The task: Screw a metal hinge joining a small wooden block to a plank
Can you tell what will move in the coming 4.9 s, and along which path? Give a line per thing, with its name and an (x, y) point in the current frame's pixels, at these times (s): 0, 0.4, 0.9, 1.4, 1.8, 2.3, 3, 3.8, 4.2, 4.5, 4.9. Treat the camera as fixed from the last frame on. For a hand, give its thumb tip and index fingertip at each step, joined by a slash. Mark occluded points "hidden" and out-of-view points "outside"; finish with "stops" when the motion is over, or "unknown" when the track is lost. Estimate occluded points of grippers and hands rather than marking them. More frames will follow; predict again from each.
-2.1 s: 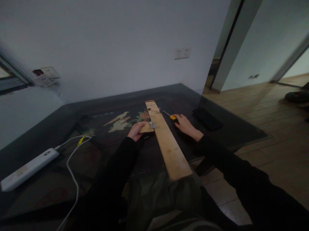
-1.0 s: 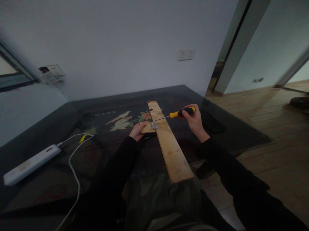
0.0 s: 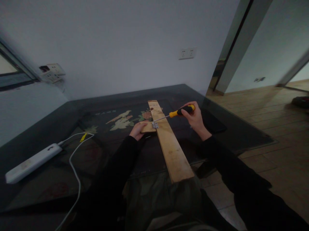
yellow and black screwdriver: (173, 114) (167, 109) (157, 106) (153, 105) (153, 106) (153, 107) stops
right hand: (180, 110)/(186, 107) (172, 104)/(175, 97) (153, 99)/(159, 92) (152, 99)/(152, 90) (146, 98)/(150, 93) (149, 104)/(149, 100) (146, 101)/(148, 99) (145, 100)/(147, 98) (143, 95)/(150, 94) (146, 101)/(146, 98) (144, 99)/(145, 96)

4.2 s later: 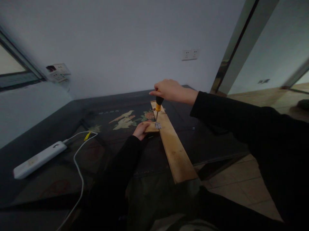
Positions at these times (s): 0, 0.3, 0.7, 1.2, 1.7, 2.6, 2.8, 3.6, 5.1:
right hand: (151, 95)/(156, 94) (154, 100)/(153, 97) (151, 98)/(152, 96) (150, 95)/(155, 93) (151, 91)/(156, 89) (154, 96)/(156, 92) (152, 97)/(155, 93) (155, 101)/(154, 97) (152, 101)/(151, 98)

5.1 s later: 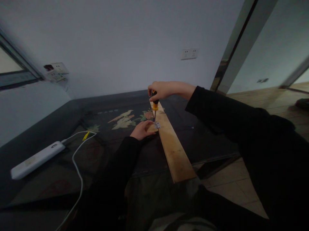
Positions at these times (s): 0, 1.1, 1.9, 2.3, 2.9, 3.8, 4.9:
yellow and black screwdriver: (155, 107) (155, 107) (161, 97) (175, 105) (177, 108) stops
small metal screw: (149, 137) (149, 137) (149, 137) (149, 137) (149, 137) (151, 138) (156, 123)
left hand: (155, 134)/(154, 125) (155, 133)/(155, 124) (156, 134)/(155, 124) (157, 134)/(156, 122) (148, 134)/(149, 133) (151, 138)/(149, 139) (156, 126)/(154, 124)
right hand: (149, 101)/(149, 97) (149, 104)/(149, 100) (161, 91)/(164, 87) (183, 101)/(184, 102) (185, 108)/(186, 109) stops

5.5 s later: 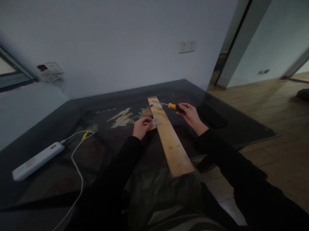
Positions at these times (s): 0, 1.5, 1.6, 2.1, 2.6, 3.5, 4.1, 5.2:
yellow and black screwdriver: (172, 106) (165, 106) (165, 107) (156, 104) (143, 105) (143, 107) stops
left hand: (151, 123)/(152, 121) (153, 124)/(153, 121) (153, 124)/(153, 121) (152, 124)/(152, 122) (152, 124)/(151, 122) (152, 124)/(151, 123) (152, 124)/(151, 123) (152, 133)/(151, 120)
right hand: (179, 105)/(180, 105) (170, 94)/(173, 94) (170, 94)/(173, 94) (155, 95)/(159, 90) (133, 100)/(135, 92) (130, 98)/(132, 92) (129, 101)/(130, 94) (130, 98)/(130, 98)

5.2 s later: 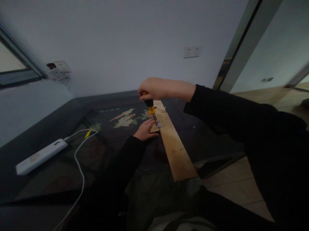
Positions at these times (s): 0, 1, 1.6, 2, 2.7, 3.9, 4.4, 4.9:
right hand: (141, 100)/(140, 99) (140, 101)/(144, 98) (141, 97)/(144, 91) (144, 103)/(144, 101) (144, 100)/(146, 96) (147, 104)/(145, 101) (145, 105)/(146, 100) (148, 106)/(148, 103)

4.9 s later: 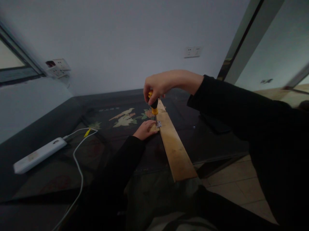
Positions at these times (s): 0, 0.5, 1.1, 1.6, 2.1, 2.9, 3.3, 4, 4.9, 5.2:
right hand: (148, 105)/(148, 102) (144, 102)/(147, 96) (140, 101)/(144, 98) (137, 95)/(144, 90) (143, 99)/(135, 97) (140, 97)/(142, 98) (141, 101)/(141, 100) (145, 102)/(140, 99) (151, 98)/(148, 96) (152, 98)/(149, 96)

